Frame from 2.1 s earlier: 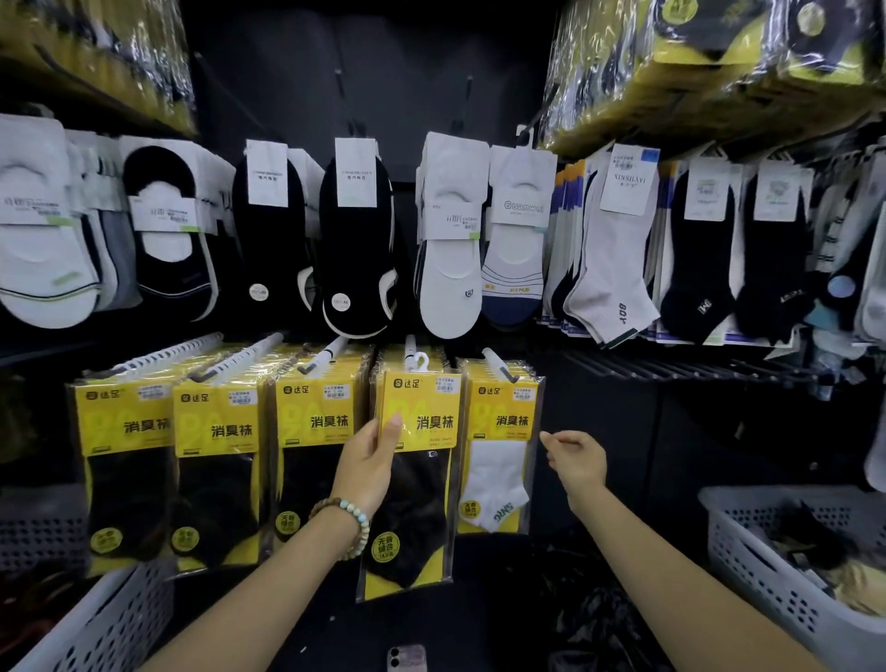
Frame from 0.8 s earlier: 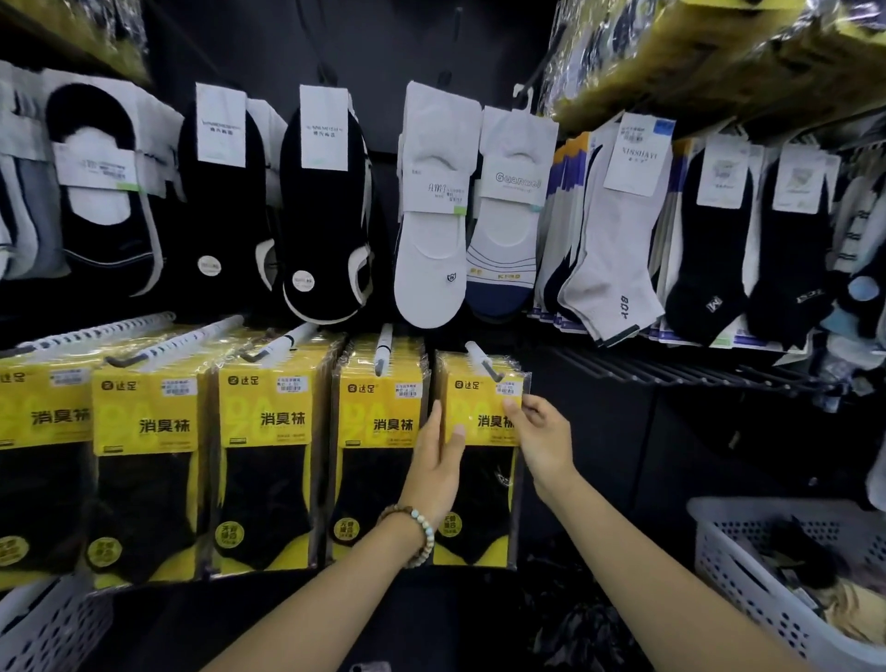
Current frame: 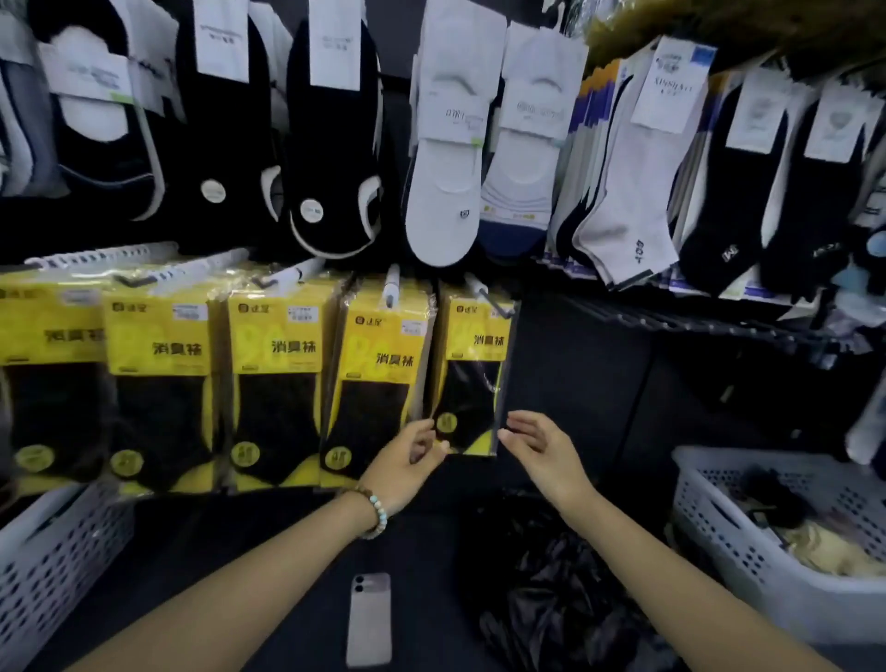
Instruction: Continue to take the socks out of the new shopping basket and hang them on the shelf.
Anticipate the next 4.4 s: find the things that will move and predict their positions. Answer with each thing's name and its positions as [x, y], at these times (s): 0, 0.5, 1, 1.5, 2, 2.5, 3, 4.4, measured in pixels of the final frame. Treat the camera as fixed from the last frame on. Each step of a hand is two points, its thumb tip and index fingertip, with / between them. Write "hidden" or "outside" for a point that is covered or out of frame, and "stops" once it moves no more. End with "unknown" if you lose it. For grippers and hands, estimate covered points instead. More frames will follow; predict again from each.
white socks in yellow pack: hidden outside outside outside outside [374, 636] [458, 542] [445, 396]
black SNRG socks in yellow pack: hidden hidden outside outside outside outside [368, 522] [419, 461]
white socks with green SNRG logo in yellow pack: hidden hidden hidden hidden outside outside [301, 584] [348, 519]
left hand: [447, 439]/[436, 416] outside outside outside outside [354, 548]/[362, 527] [362, 413]/[375, 441] [410, 361]/[414, 367]
right hand: [499, 430]/[505, 413] outside outside outside outside [427, 544]/[434, 509] [500, 436]/[486, 425] [478, 365]/[473, 367]

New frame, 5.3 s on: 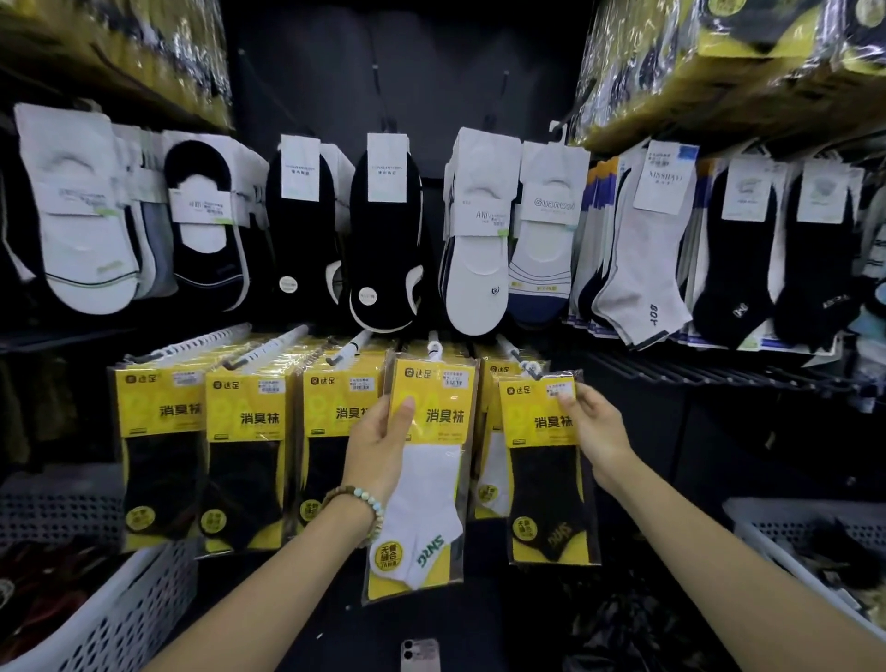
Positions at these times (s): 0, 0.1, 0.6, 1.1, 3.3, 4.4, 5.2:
black SNRG socks in yellow pack: [547, 468] [539, 472] [522, 452] [522, 452] hidden hidden hidden
white socks with green SNRG logo in yellow pack: [422, 478] [421, 479] [437, 511] [526, 521] [539, 423] stops
plain white socks in yellow pack: hidden hidden hidden hidden outside outside [494, 570]
left hand: [412, 395]/[410, 413] [415, 397]/[411, 409] [441, 429]/[452, 426] [520, 437]/[514, 425] outside [376, 585]/[385, 576] [434, 440]/[420, 484]
right hand: [560, 391]/[553, 385] [553, 394]/[547, 388] [565, 433]/[563, 438] [568, 436]/[563, 435] outside [503, 655]/[509, 619] [525, 458]/[517, 461]

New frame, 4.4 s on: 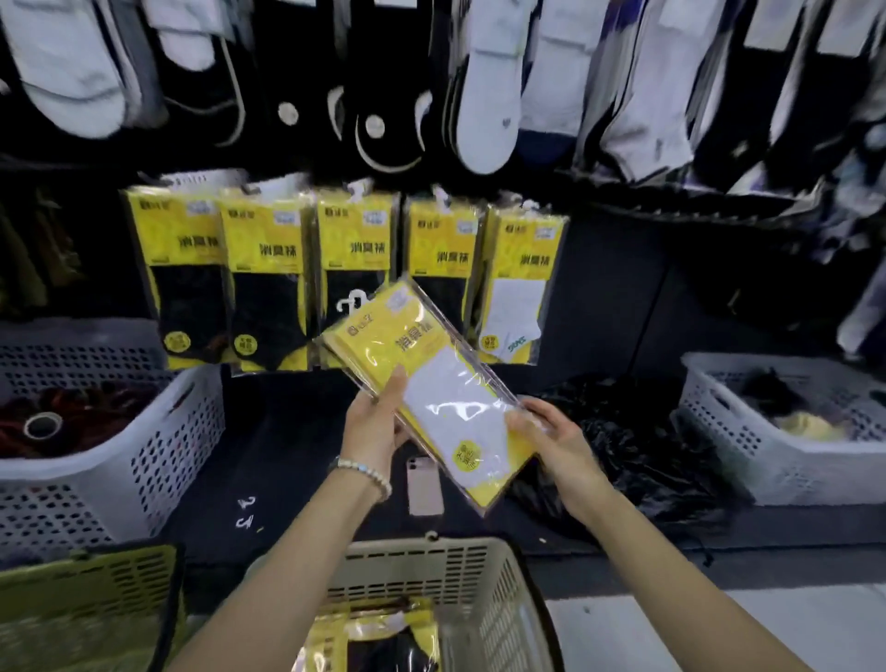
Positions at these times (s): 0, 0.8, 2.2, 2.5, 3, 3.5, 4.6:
plain white socks in yellow pack: [429, 392] [544, 245] [581, 157] [581, 157] [581, 157] [581, 157] hidden
black socks with small emblem in yellow pack: hidden [453, 322] [461, 296] [475, 316] [551, 324] [531, 300] [537, 216]
black socks with red logo in yellow pack: hidden hidden hidden hidden [433, 312] [431, 312] [505, 359]
left hand: [404, 368]/[409, 366] [456, 242]/[441, 286] [443, 231]/[445, 256] [461, 240]/[465, 265] [426, 213]/[414, 255] [424, 212]/[414, 251] [511, 259]/[522, 264]
right hand: [505, 415]/[508, 401] [530, 273]/[521, 280] [511, 241]/[499, 244] [505, 253]/[503, 254] [582, 265]/[575, 265] [550, 247]/[545, 242] [555, 261]/[543, 266]

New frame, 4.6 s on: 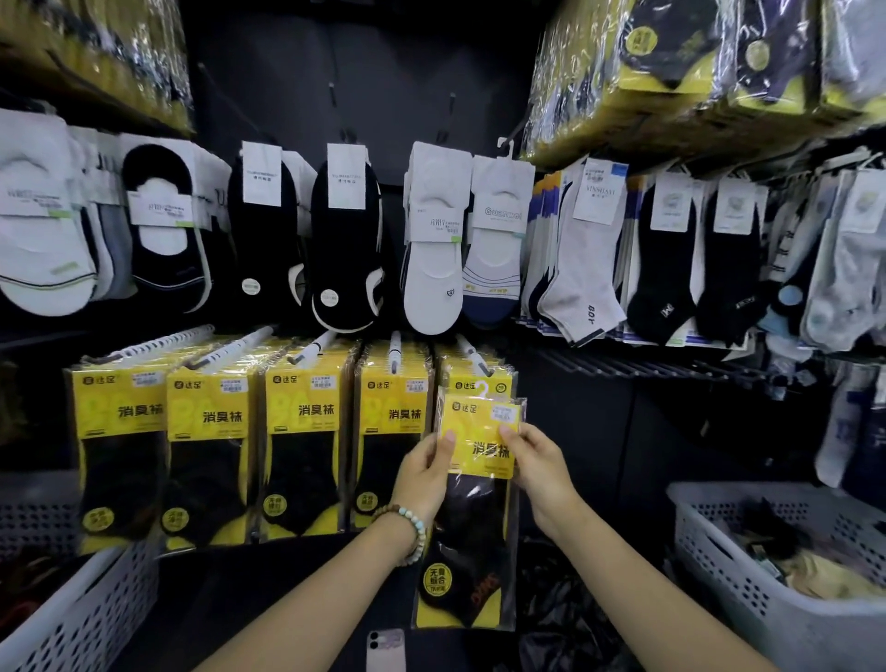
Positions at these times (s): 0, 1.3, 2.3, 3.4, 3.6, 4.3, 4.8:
black socks with red logo in yellow pack: [471, 513] [471, 427] stops
plain black socks in yellow pack: hidden hidden outside outside outside [378, 560] [454, 537]
white socks with green lettering in yellow pack: hidden hidden hidden outside outside [280, 644] [352, 539]
left hand: [454, 429]/[467, 433] [425, 475]/[422, 451] outside outside outside [374, 523]/[354, 500] [350, 442]/[359, 489]
right hand: [501, 426]/[491, 430] [481, 463]/[491, 448] outside outside outside [380, 483]/[392, 470] [472, 463]/[465, 458]

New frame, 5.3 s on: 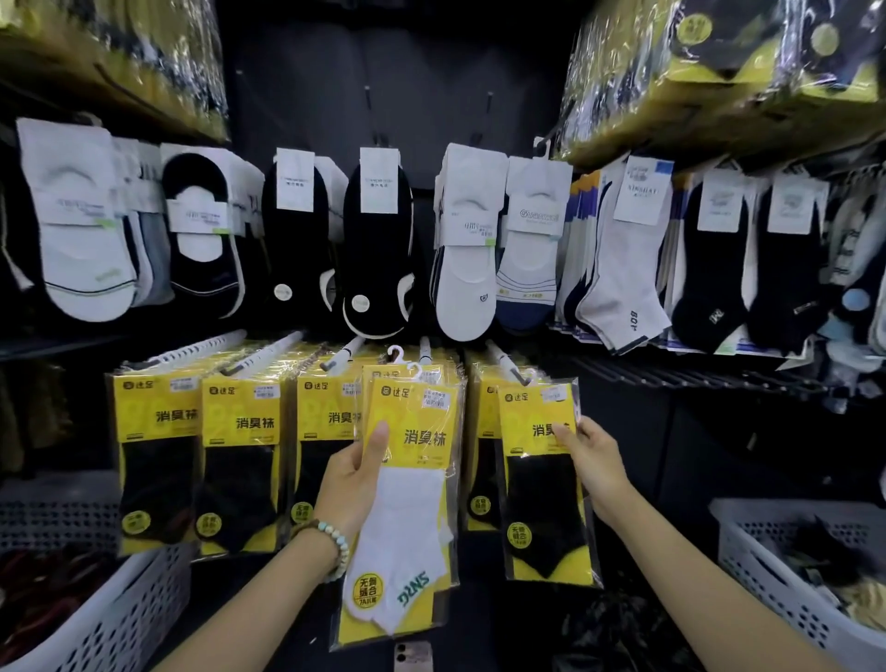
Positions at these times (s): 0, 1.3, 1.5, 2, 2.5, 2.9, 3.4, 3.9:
plain black socks in yellow pack: [545, 482] [511, 402] [511, 402] hidden hidden hidden hidden hidden
white socks with green lettering in yellow pack: [399, 506] [477, 551] [522, 518] [506, 476] [516, 422] [516, 422] [516, 422] hidden
plain white ankle socks in yellow pack: hidden [414, 514] [413, 496] [415, 495] [421, 545] [422, 579] [460, 542] [522, 483]
left hand: [387, 423]/[373, 477] [402, 440]/[400, 479] [396, 426]/[407, 431] [404, 421]/[415, 416] [428, 454]/[439, 457] [438, 482]/[451, 476] [461, 451]/[471, 445] [501, 429]/[485, 410]
right hand: [555, 425]/[548, 422] [516, 449]/[503, 446] [553, 430]/[545, 430] [532, 405]/[530, 412] [499, 415]/[488, 419] [462, 431]/[456, 441] [499, 442]/[490, 438] [543, 403]/[539, 401]

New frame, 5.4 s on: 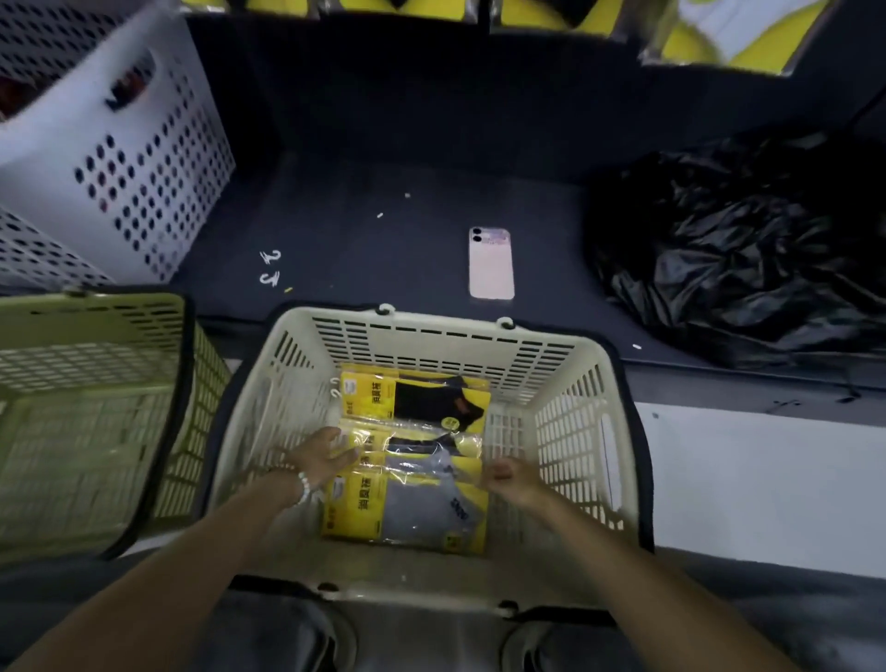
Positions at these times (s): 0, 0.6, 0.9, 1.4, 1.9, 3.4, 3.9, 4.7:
grey SNRG socks in yellow pack: [406, 509] [404, 507] [420, 470] [543, 166] hidden hidden hidden hidden
grey SNRG socks in yellow pack: [415, 463] [408, 454] [417, 410] [613, 81] outside outside outside outside
left hand: [360, 450]/[341, 432] [354, 483]/[335, 448] [364, 434]/[337, 416] [422, 177]/[411, 180] outside unknown
right hand: [472, 481]/[479, 476] [459, 493]/[462, 488] [476, 426]/[473, 424] [707, 191]/[644, 180] outside outside outside outside

